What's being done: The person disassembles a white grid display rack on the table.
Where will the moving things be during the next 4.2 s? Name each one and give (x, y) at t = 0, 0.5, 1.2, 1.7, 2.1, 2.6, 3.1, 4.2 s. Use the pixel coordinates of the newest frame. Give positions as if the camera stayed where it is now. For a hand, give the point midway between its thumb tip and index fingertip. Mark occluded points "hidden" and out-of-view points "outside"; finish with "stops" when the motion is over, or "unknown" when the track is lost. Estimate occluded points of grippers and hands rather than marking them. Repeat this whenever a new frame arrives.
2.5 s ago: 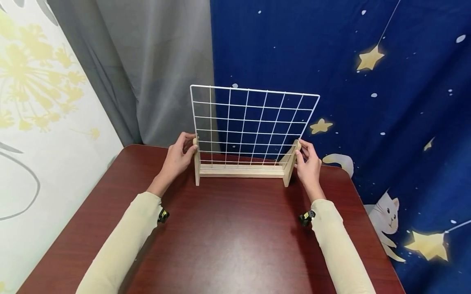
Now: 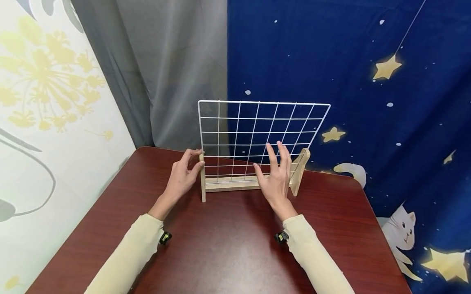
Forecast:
white wire grid panel: (260, 144) (260, 144) (260, 143) (260, 143) (260, 143) (260, 138) (260, 136) (262, 124)
right hand: (257, 154) (244, 154) (243, 150) (243, 148) (243, 147) (244, 142) (243, 140) (244, 128)

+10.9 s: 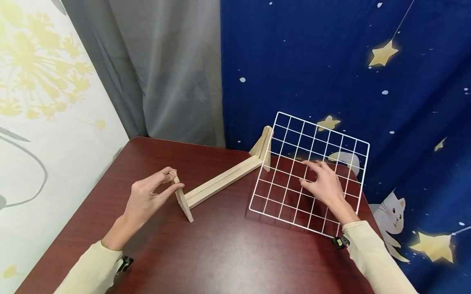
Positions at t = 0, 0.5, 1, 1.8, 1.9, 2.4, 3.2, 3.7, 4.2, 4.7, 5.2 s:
white wire grid panel: hidden (308, 177) (304, 177) (304, 177) (304, 178) (301, 179) (289, 187) (284, 190) (280, 191) stops
wooden rack stand: hidden (220, 183) (218, 184) (226, 185) (225, 185) (213, 182) (212, 179) (212, 175) stops

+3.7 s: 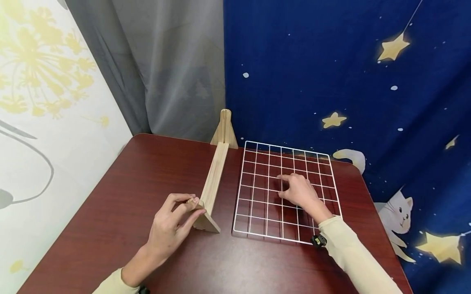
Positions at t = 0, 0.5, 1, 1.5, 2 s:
left hand: (197, 209) (196, 207) (195, 208) (181, 193) (182, 174)

